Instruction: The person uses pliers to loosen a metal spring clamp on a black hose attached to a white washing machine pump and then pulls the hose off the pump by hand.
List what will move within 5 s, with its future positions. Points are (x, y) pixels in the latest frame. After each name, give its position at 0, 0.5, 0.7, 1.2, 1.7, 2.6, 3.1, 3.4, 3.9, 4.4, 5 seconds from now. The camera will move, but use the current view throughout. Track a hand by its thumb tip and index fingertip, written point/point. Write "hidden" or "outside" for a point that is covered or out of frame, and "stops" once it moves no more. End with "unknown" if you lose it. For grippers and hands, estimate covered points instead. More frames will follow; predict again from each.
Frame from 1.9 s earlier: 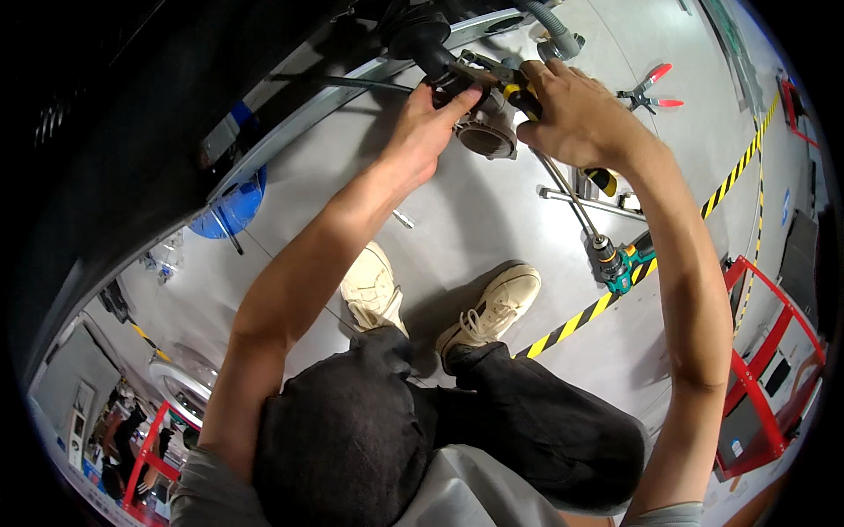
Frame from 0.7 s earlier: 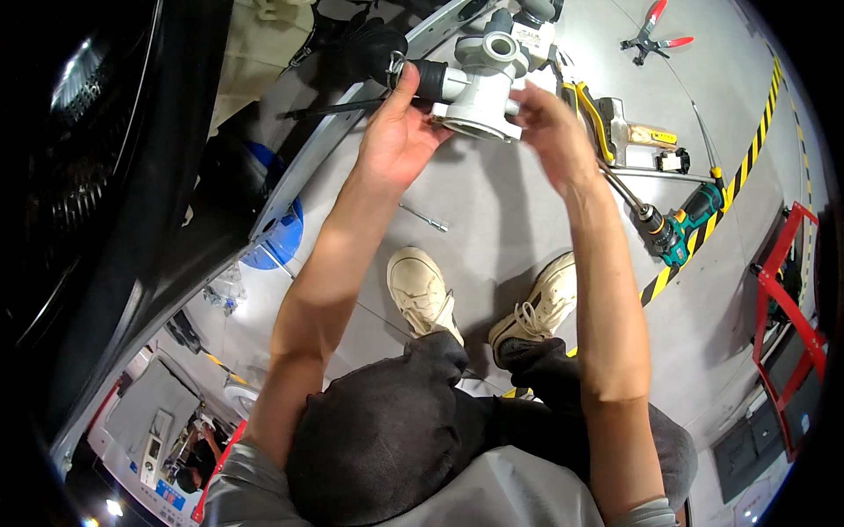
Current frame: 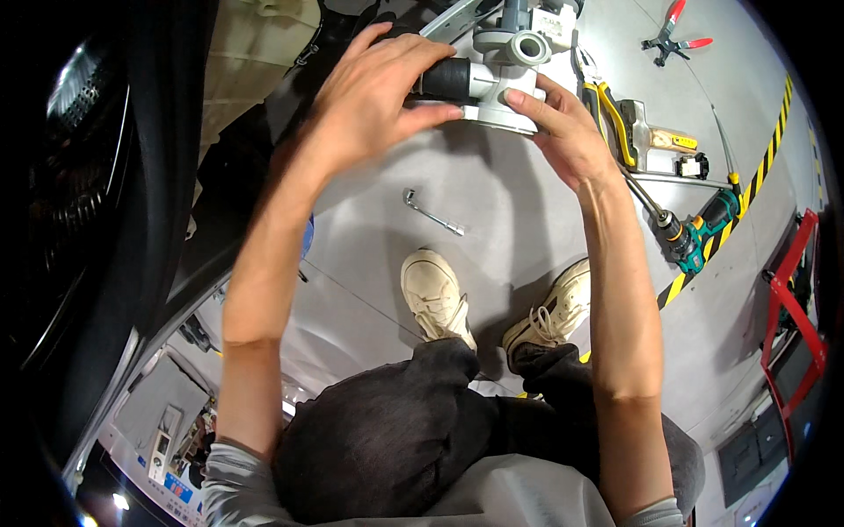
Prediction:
white washing machine pump: (512, 74) (506, 65) (507, 60) (507, 58) (506, 52) (499, 49) (503, 56) (505, 55) (511, 48) (514, 29) (515, 31)
black rubber hose: (442, 79) (455, 74) (454, 73) (453, 76) (452, 70) (448, 69) (451, 75) (452, 75) (441, 64) (440, 53) (441, 53)
metal spring clamp: (421, 82) hidden hidden hidden hidden hidden hidden hidden (421, 61) (428, 50) (428, 47)
left hand: (442, 97)/(445, 46) (432, 92)/(447, 48) (438, 87)/(450, 44) (433, 84)/(440, 58) (430, 85)/(442, 57) (425, 71)/(439, 41) (434, 77)/(431, 65) (426, 87)/(425, 68) (438, 79)/(432, 19) (430, 75)/(426, 12) (432, 70)/(431, 19)
right hand: (507, 93)/(504, 77) (501, 85)/(510, 66) (485, 68)/(500, 67) (475, 77)/(512, 70) (471, 75)/(513, 62) (461, 61)/(509, 68) (471, 78)/(521, 69) (470, 74)/(518, 68) (489, 57)/(506, 58) (502, 38)/(500, 40) (504, 37)/(499, 42)

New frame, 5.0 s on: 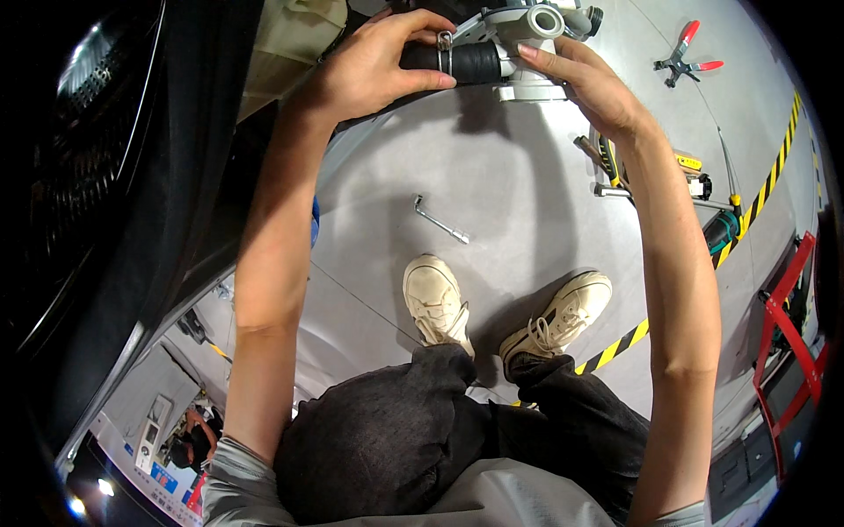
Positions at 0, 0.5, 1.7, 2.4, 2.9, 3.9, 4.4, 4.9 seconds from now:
white washing machine pump: (530, 45) (529, 43) (539, 53) (541, 52) (533, 54) (508, 121) (500, 125) (492, 120)
yellow and black pliers: (609, 150) (609, 150) (611, 128) (601, 119) (670, 105) (548, 14) (533, 35) (543, 38)
black rubber hose: (456, 62) (456, 62) (452, 62) (456, 63) (452, 67) (442, 86) stops
metal spring clamp: (444, 55) (444, 54) (446, 60) (449, 60) (452, 65) (439, 83) (437, 89) (445, 92)
left hand: (447, 79)/(449, 27) (451, 83)/(453, 30) (503, 71)/(521, 70) (510, 76)/(521, 70) (514, 84)/(520, 75) (482, 121)/(497, 113) (455, 81)/(493, 98) (468, 91)/(478, 90)
right hand: (520, 51)/(513, 54) (519, 51)/(513, 52) (602, 99)/(613, 95) (599, 155)/(615, 128) (675, 142)/(676, 114) (634, 7)/outside (615, 19)/(533, 15) (631, 32)/(551, 15)

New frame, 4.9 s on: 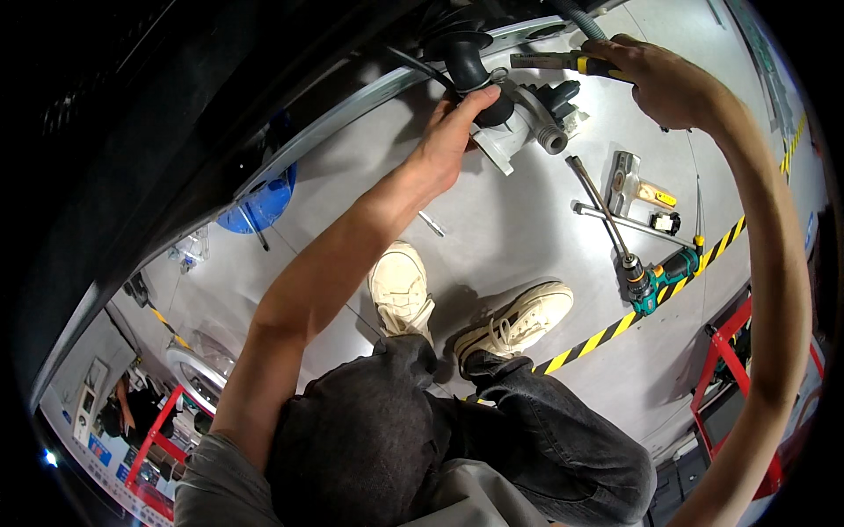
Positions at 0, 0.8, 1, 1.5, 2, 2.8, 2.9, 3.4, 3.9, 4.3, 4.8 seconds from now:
white washing machine pump: (521, 124) (510, 118) (508, 119) (504, 119) (505, 126) stops
yellow and black pliers: (580, 63) (566, 68) (565, 70) (580, 118) (569, 149) (567, 108) (565, 104) (561, 96) stops
left hand: (492, 89)/(495, 91) (496, 98)/(492, 83) (497, 97)/(493, 83) (493, 99)/(479, 84) (593, 200)/(591, 209) (606, 135)/(607, 150) (602, 124)/(607, 142) (598, 113)/(609, 122) (595, 104)/(613, 116) (596, 103)/(616, 114) (596, 101)/(608, 111)
right hand: (656, 81)/(587, 43) (634, 81)/(577, 39) (625, 81)/(583, 51) (617, 129)/(624, 128) (608, 156)/(610, 150) (607, 103)/(603, 93) (601, 96)/(598, 85) (622, 130)/(607, 58) (624, 182)/(592, 58) (628, 155)/(594, 59) (629, 137)/(603, 58)

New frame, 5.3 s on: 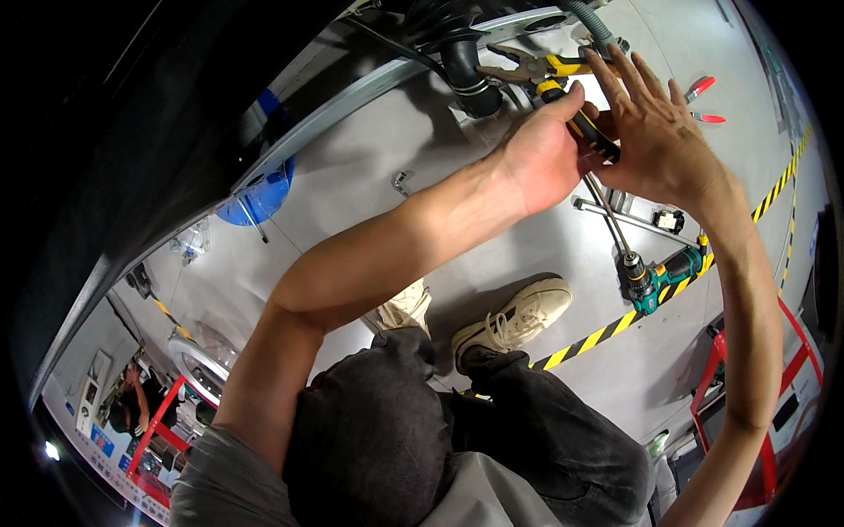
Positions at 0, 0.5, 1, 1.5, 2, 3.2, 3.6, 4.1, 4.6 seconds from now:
left hand: (580, 86)/(609, 104) (584, 93)/(619, 111) (584, 90)/(611, 99) (581, 91)/(607, 98) (558, 116)/(559, 119) (475, 85)/(455, 76) stops
right hand: (612, 157)/(598, 52) (616, 157)/(601, 55) (609, 132)/(598, 50) (613, 128)/(600, 47) (633, 102)/(596, 31) (617, 110)/(609, 62) (631, 105)/(594, 38) (617, 115)/(591, 58) (619, 116)/(587, 49)

